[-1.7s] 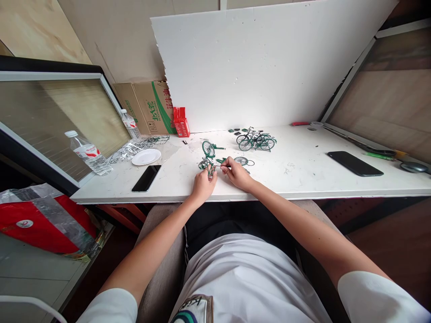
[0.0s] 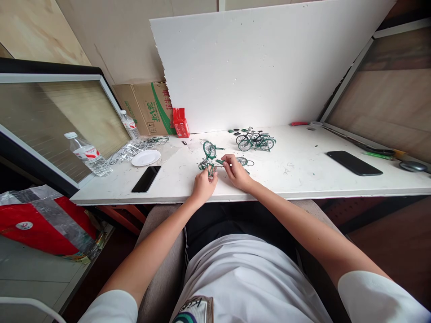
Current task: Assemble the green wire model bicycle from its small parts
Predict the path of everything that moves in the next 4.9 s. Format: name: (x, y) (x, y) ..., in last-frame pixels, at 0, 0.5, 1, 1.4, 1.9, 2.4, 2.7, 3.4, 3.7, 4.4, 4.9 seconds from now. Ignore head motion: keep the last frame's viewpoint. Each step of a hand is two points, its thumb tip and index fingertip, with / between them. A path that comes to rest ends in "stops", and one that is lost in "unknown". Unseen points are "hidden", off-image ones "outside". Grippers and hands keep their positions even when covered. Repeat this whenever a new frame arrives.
partly assembled green model bicycle: (208, 160) (206, 160) (208, 160) (202, 159) (195, 159) (195, 157) (195, 157) (201, 159) (209, 160) (211, 161) (206, 161)
small black screwdriver: (225, 164) (225, 165) (225, 164) (228, 161) (239, 155) hidden hidden hidden hidden hidden hidden
thin black loop (model bicycle chain): (250, 162) (250, 162) (250, 162) (250, 162) (250, 163) (251, 163) (250, 163) (237, 151) (224, 158) (220, 164) (218, 166)
left hand: (216, 173)/(217, 167) (216, 173)/(215, 166) (216, 173)/(216, 167) (214, 168)/(212, 165) (206, 163)/(206, 161) (205, 167)/(205, 161) (205, 168)/(206, 161) (211, 169)/(213, 162) (218, 174)/(221, 167) (220, 167)/(222, 170) (216, 165)/(220, 167)
right hand: (224, 163)/(222, 160) (223, 166)/(221, 161) (224, 163)/(222, 161) (226, 161)/(224, 158) (233, 155)/(233, 154) (251, 162)/(253, 162) (253, 161)/(254, 162) (240, 147)/(243, 153) (227, 156)/(229, 160) (223, 161)/(224, 164) (222, 161)/(225, 165)

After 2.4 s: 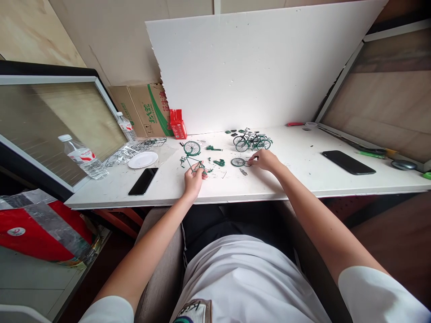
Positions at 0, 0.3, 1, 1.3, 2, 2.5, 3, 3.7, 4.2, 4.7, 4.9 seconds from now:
partly assembled green model bicycle: (192, 158) (193, 158) (198, 160) (207, 162) (208, 162) (204, 162) stops
thin black loop (model bicycle chain): (248, 163) (247, 164) (234, 152) (221, 159) (217, 165) (216, 167) (214, 173) stops
left hand: (203, 168)/(203, 162) (203, 169)/(203, 162) (209, 170)/(210, 163) (216, 175)/(219, 168) (217, 168)/(219, 171) (214, 166)/(217, 168) (213, 165)/(215, 166) (213, 166)/(216, 168) (215, 167)/(218, 169) (219, 170)/(219, 166) (219, 170)/(219, 167)
right hand: (249, 162)/(250, 163) (251, 161)/(251, 163) (237, 148)/(240, 154) (224, 157)/(227, 161) (220, 162)/(221, 165) (219, 163)/(222, 166) (213, 175)/(216, 178) (214, 171)/(218, 173) (215, 170)/(217, 173) (215, 170)/(218, 172) (217, 166)/(219, 171)

